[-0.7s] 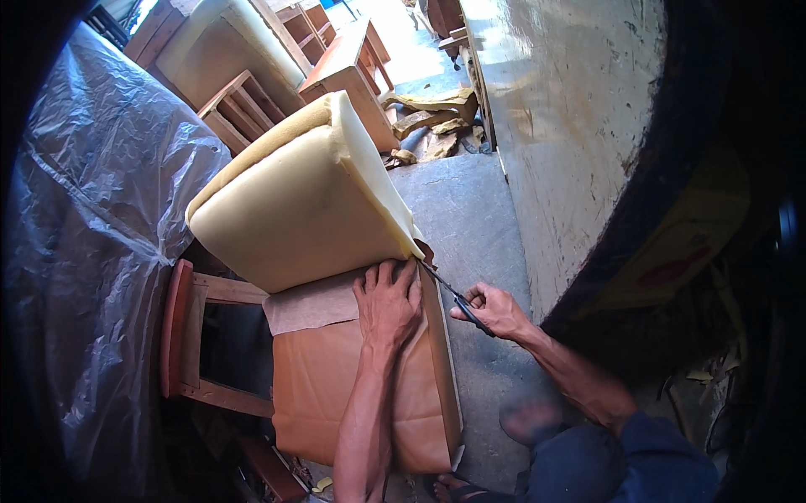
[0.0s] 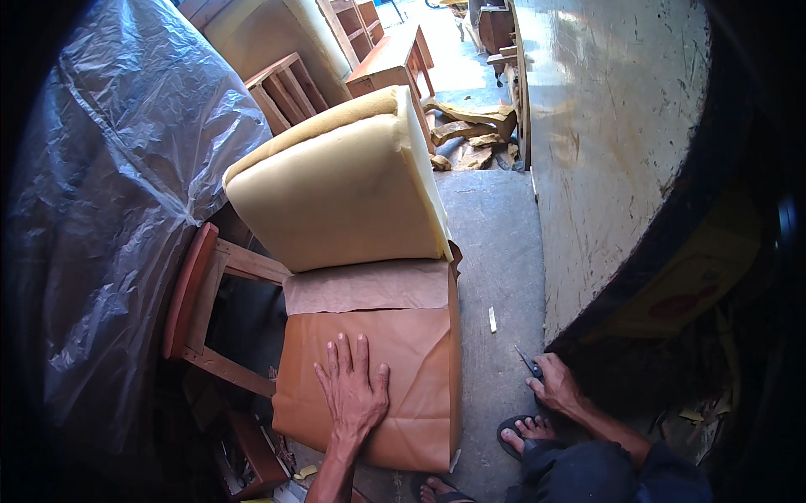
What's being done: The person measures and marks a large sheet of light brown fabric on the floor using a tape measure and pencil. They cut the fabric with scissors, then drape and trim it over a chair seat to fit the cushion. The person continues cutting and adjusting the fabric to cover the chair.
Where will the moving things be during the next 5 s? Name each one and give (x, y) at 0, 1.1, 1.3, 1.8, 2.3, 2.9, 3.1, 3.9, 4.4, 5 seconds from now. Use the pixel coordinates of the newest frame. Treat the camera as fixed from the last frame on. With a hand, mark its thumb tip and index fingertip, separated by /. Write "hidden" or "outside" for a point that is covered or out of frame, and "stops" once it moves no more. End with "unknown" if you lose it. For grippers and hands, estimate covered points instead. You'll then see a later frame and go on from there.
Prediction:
light brown leather sheet: (371, 358) (365, 367) (354, 324) (339, 337) (413, 425) (423, 440) (428, 437) (427, 436) (418, 437) (426, 434)
black scissors: (530, 365) (519, 393) (517, 400) (517, 400) (517, 400) (517, 400) hidden hidden hidden (530, 378)
chair with brown seat and yellow foam back: (365, 270) (367, 263) (365, 213) (372, 224) stops
left hand: (387, 368)/(366, 335) (339, 391)/(309, 374) (328, 324)/(304, 309) (347, 357)/(316, 350) outside (317, 481)/(319, 483) (322, 469)/(322, 469) (324, 469)/(318, 469) (468, 377)/(458, 368) (469, 375)/(464, 371)
right hand: (529, 383)/(534, 358) (494, 306)/(485, 308) (471, 257)/(465, 245) (471, 369)/(424, 324) (536, 394)/(532, 393) (512, 369)/(516, 366) (511, 365)/(518, 359) (505, 359)/(516, 354) (510, 363)/(520, 353) (555, 397)/(561, 371)

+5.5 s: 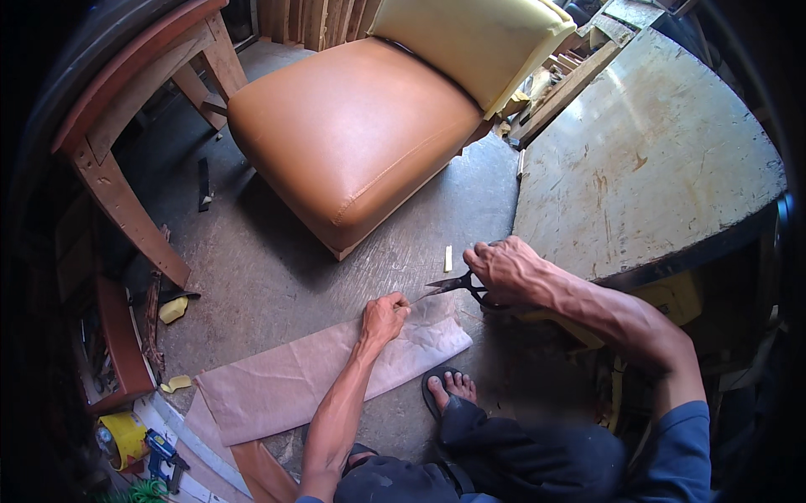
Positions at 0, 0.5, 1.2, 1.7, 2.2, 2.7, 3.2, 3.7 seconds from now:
light brown leather sheet: (330, 371) (329, 371) (328, 371) (322, 373) (319, 369) (323, 367) (88, 444) (116, 440)
black scissors: (462, 284) (419, 290) (422, 292) (434, 302) (441, 311) hidden hidden hidden
left hand: (409, 310)/(406, 304) (409, 308)/(410, 302) (408, 310)/(406, 302) (382, 309)/(381, 299) (380, 310)/(378, 302) (326, 344)/(322, 334) unknown
right hand: (489, 286)/(482, 262) (450, 283)/(433, 264) (454, 289)/(438, 267) (455, 323)/(457, 287) (431, 331)/(453, 321) (437, 383)/(450, 373) (439, 374)/(456, 365) (453, 350)/(451, 339)

